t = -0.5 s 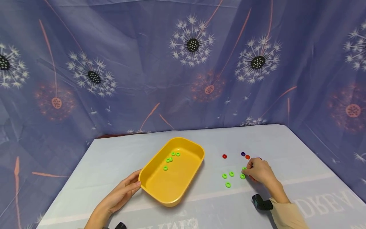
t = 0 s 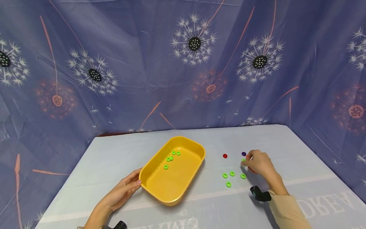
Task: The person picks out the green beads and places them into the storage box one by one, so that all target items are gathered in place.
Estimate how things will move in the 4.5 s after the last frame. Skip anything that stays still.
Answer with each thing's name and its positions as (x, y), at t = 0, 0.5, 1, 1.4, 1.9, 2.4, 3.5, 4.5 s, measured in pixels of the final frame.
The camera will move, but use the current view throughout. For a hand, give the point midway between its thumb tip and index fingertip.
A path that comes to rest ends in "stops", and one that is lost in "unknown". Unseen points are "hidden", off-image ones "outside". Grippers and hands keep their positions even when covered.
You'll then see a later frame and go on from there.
green ring bead: (244, 162) (225, 151) (194, 143) (178, 145) (177, 154) hidden (174, 155) (174, 155)
right hand: (247, 166) (227, 155) (195, 146) (180, 148) (178, 151) (178, 155) (208, 146) (247, 172)

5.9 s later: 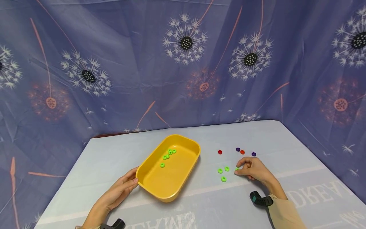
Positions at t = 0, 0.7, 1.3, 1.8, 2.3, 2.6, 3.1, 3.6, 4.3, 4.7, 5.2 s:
green ring bead: (237, 169) (237, 169) (230, 163) (200, 147) hidden hidden hidden hidden (161, 161) stops
right hand: (239, 172) (239, 170) (232, 164) (200, 149) (167, 150) (161, 156) (159, 161) (160, 165) (159, 158) (166, 146) (196, 148)

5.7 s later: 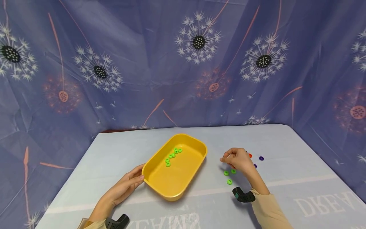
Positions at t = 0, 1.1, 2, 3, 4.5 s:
green ring bead: (233, 171) (233, 172) (233, 171) hidden (164, 162)
right hand: (223, 160) (235, 173) (234, 171) (192, 151) (165, 161)

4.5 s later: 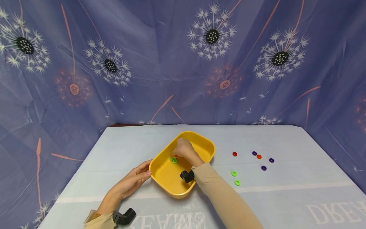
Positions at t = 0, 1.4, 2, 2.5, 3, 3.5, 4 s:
right hand: (172, 159) (224, 159) (242, 181) (241, 182) (235, 179) (235, 176) (235, 175)

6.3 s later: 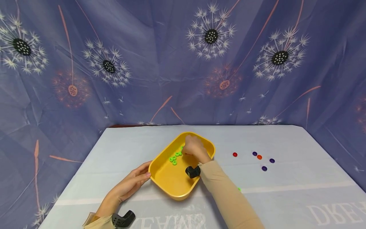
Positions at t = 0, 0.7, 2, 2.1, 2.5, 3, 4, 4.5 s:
right hand: (187, 152) (185, 154) (216, 158) (218, 160) (229, 174) (235, 190) (241, 193) (240, 191)

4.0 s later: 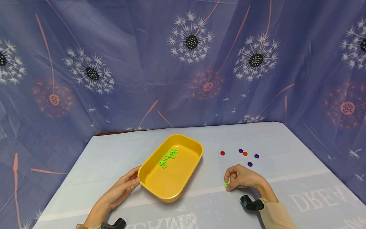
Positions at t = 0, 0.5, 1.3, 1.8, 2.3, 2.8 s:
green ring bead: (226, 184) (226, 183) (171, 157) hidden hidden hidden
right hand: (228, 189) (227, 188) (176, 157) (172, 160) stops

